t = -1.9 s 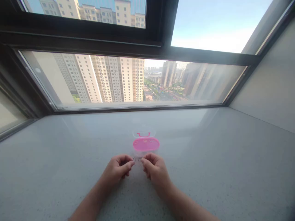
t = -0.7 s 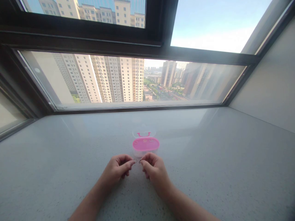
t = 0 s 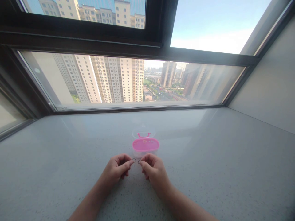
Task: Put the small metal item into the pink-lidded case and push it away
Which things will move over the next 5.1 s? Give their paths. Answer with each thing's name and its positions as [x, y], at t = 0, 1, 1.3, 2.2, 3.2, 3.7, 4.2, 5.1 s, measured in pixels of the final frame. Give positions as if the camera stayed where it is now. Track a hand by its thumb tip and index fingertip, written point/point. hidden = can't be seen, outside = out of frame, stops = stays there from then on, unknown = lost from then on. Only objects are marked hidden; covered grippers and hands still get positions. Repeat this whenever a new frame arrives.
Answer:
small metal item: [137, 161] [137, 161] [137, 161] [138, 163] [137, 163] [136, 165] stops
left hand: [135, 161]/[133, 165] [134, 162]/[132, 166] [134, 162]/[132, 166] [133, 163]/[133, 165] [135, 163]/[134, 166] [136, 164]/[135, 168] [137, 167]/[134, 170] [135, 167]/[134, 171]
right hand: [142, 162]/[142, 164] [141, 161]/[142, 165] [141, 161]/[142, 164] [142, 162]/[142, 164] [140, 163]/[141, 166] [138, 165]/[139, 170] [136, 169]/[137, 174] [137, 166]/[133, 164]

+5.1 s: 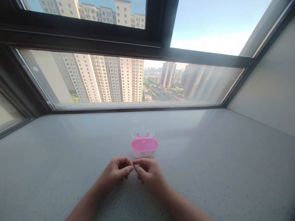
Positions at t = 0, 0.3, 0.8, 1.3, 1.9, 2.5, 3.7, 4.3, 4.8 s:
clear plastic case with pink lid: [145, 146] [145, 146] [145, 146] [145, 146] [145, 146] [145, 146] [135, 151] stops
small metal item: [134, 166] [134, 166] [134, 166] [133, 169] [150, 148] [146, 150] hidden hidden hidden
left hand: [134, 167]/[132, 171] [134, 166]/[132, 170] [134, 166]/[132, 171] [130, 162]/[131, 161] [131, 165]/[130, 164] [131, 167]/[131, 166] [131, 163]/[119, 140] [133, 168]/[122, 140] [134, 167]/[123, 141]
right hand: [136, 166]/[131, 164] [136, 166]/[134, 170] [135, 167]/[136, 170] [134, 173]/[136, 175] [152, 148]/[150, 150] [150, 149]/[149, 151] [137, 157]/[145, 137] [142, 156]/[144, 140] [145, 150]/[144, 141]

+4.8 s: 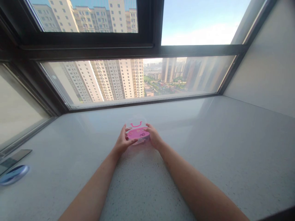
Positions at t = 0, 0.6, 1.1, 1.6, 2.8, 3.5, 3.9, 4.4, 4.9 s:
left hand: [137, 139]/[128, 124] [132, 133]/[135, 129] [133, 133]/[138, 131] [134, 134]/[138, 131] [133, 134]/[138, 131] [133, 132]/[133, 125] [132, 131]/[133, 127] [132, 134]/[135, 128] [136, 142]/[135, 129]
right hand: [144, 129]/[144, 124] [145, 128]/[143, 123] [141, 133]/[139, 127] [140, 138]/[138, 129] [138, 142]/[137, 129] [138, 134]/[136, 128] [133, 143]/[132, 127] [135, 145]/[131, 125] [138, 144]/[131, 127]

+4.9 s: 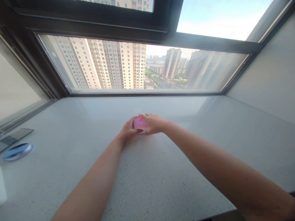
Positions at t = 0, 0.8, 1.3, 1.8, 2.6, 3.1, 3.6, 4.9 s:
clear plastic case with pink lid: [141, 125] [141, 124] [142, 125] [141, 123] [175, 107] [178, 109] stops
left hand: [143, 130]/[142, 117] [142, 125]/[143, 118] [142, 122]/[143, 117] unknown
right hand: [145, 132]/[139, 115] [144, 133]/[139, 116] [143, 134]/[138, 115] [142, 130]/[137, 114] [171, 110]/[175, 101] [157, 112]/[161, 110] [156, 117]/[159, 125] [156, 110]/[158, 117]

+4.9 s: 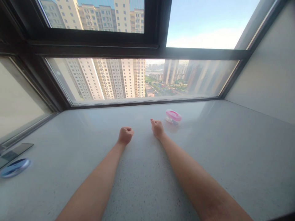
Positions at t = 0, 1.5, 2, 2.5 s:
left hand: [132, 132]/[128, 134] [131, 128]/[125, 131] [130, 140]/[122, 145] [110, 131]/[108, 138]

